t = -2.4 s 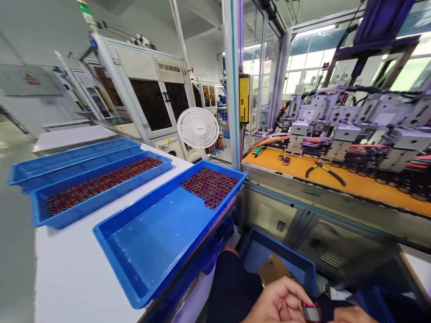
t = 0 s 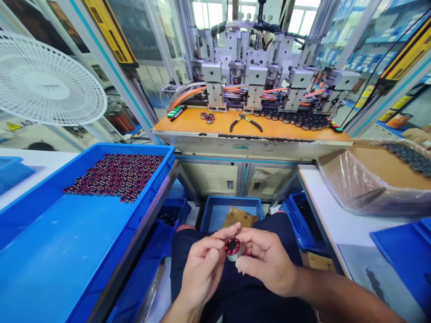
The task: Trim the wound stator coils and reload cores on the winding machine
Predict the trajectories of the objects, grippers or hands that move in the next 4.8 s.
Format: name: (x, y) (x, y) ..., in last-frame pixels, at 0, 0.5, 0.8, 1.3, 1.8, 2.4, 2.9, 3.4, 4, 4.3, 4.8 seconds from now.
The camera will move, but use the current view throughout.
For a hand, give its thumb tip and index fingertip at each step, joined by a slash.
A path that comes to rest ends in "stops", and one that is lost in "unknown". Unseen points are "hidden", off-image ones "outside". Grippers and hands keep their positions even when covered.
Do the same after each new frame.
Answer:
metal stator with red wound coils: (233, 248) (241, 241) (239, 243) (245, 245) (238, 241) (225, 234) (216, 232) (207, 231) (216, 233) (220, 235) (221, 236)
wire cutters with green and black handles: (244, 120) (244, 120) (244, 120) (244, 120) (244, 120) (244, 120) (244, 120) (257, 137) (253, 265) (249, 263) (249, 258)
left hand: (219, 244)/(225, 240) (245, 256)/(239, 231) (246, 252)/(244, 234) (245, 254)/(247, 240) (236, 250)/(243, 238) (225, 248)/(232, 244) unknown
right hand: (234, 263)/(228, 248) (250, 245)/(246, 238) (251, 252)/(244, 246) (250, 248)/(248, 253) (273, 269)/(255, 253) (238, 231)/(240, 240) (223, 123)/(239, 109) (263, 151)/(259, 135) (266, 295)/(243, 254) (261, 294)/(236, 252) (258, 281)/(234, 253)

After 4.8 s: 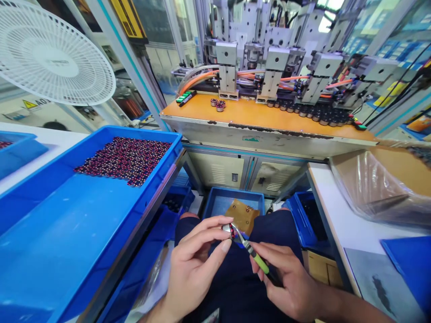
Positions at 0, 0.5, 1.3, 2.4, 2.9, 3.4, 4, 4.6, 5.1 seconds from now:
metal stator with red wound coils: (228, 231) (225, 234) (226, 237) (224, 236) (208, 235) (99, 245) (113, 185) hidden hidden
wire cutters with green and black handles: (254, 255) (265, 255) (254, 259) (257, 249) (263, 171) (250, 105) (250, 109) stops
left hand: (227, 242)/(233, 237) (221, 246)/(207, 237) (218, 249)/(210, 240) (218, 247)/(211, 232) (209, 242)/(206, 226) (108, 248)/(112, 234) (121, 185)/(119, 182) (121, 163)/(111, 152) (223, 100)/(215, 95)
right hand: (262, 278)/(240, 249) (274, 284)/(257, 242) (268, 298)/(240, 255) (262, 277)/(245, 254) (267, 186)/(253, 158) (249, 112)/(254, 105) (252, 114)/(256, 109) (249, 112)/(252, 110) (248, 113)/(250, 108)

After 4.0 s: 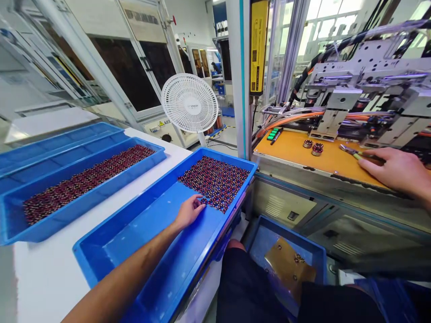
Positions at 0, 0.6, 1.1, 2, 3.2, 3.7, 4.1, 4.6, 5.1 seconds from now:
metal stator with red wound coils: (317, 149) (317, 149) (314, 148) outside outside outside outside outside outside
wire cutters with green and black handles: (358, 156) (354, 155) (350, 156) (385, 167) stops
left hand: (206, 203)/(205, 199) (221, 192)/(214, 178) (328, 146)/(317, 139) outside outside outside outside outside outside

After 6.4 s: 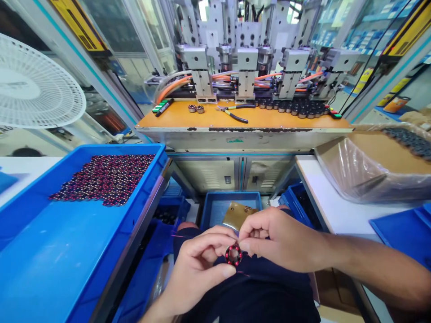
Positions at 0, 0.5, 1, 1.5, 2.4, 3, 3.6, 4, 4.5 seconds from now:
metal stator with red wound coils: (234, 255) (232, 259) (231, 264) (227, 271) (233, 257) (230, 275) (227, 259) (234, 273) (226, 259)
left hand: (236, 270)/(237, 245) (238, 280)/(237, 252) (240, 290)/(239, 257) (230, 304)/(235, 261) (234, 271)/(237, 250) (208, 312)/(211, 271) (231, 315)/(214, 279) (233, 280)/(242, 269) (205, 275)/(231, 239)
right hand: (242, 247)/(242, 256) (241, 251)/(243, 263) (242, 257)/(245, 270) (246, 276)/(236, 269) (245, 263)/(241, 266) (248, 268)/(247, 275) (248, 251)/(244, 258) (246, 281)/(245, 284) (241, 258)/(237, 261)

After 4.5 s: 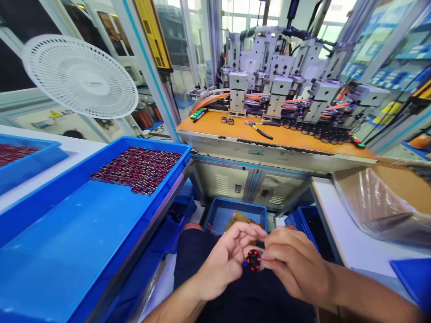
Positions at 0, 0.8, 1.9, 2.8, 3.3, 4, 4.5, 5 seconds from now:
metal stator with red wound coils: (255, 259) (267, 251) (254, 241) (257, 237) (263, 240) (253, 235) (221, 216) (208, 218)
wire cutters with green and black handles: (258, 127) (258, 127) (258, 127) (258, 127) (258, 127) (258, 127) (256, 124) (271, 148)
left hand: (240, 268)/(255, 243) (242, 254)/(246, 237) (255, 255)/(249, 242) (258, 245)/(261, 229) (261, 249)/(266, 236) (242, 240)/(251, 233) (215, 227)/(219, 223) (207, 227)/(211, 221)
right hand: (270, 261)/(264, 264) (277, 245)/(273, 253) (258, 252)/(264, 252) (266, 246)/(263, 238) (272, 246)/(272, 252) (256, 233)/(262, 245) (255, 129)/(257, 121) (274, 163)/(270, 149)

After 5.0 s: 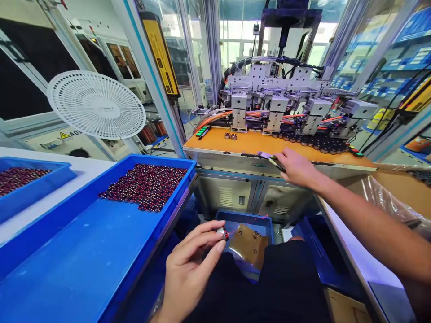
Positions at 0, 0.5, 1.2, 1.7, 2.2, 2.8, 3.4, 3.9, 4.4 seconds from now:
metal stator with red wound coils: (222, 234) (244, 238) (247, 241) (248, 242) (247, 246) (247, 251) (245, 251) (234, 247) (159, 259)
wire cutters with green and black handles: (273, 161) (275, 275) (275, 273) (275, 275) (285, 272) (275, 277) (273, 278) (264, 256) (262, 138)
left hand: (222, 243)/(226, 238) (243, 250)/(249, 243) (244, 252)/(252, 244) (246, 253)/(254, 246) (242, 259)/(236, 249) (240, 264)/(236, 251) (239, 264)/(234, 251) (234, 253)/(227, 242) (154, 254)/(162, 249)
right hand: (278, 175)/(274, 162) (294, 316)/(276, 263) (291, 309)/(271, 259) (280, 305)/(260, 267) (297, 308)/(283, 258) outside/(268, 270) outside/(260, 274) (275, 275)/(255, 250) (261, 142)/(265, 138)

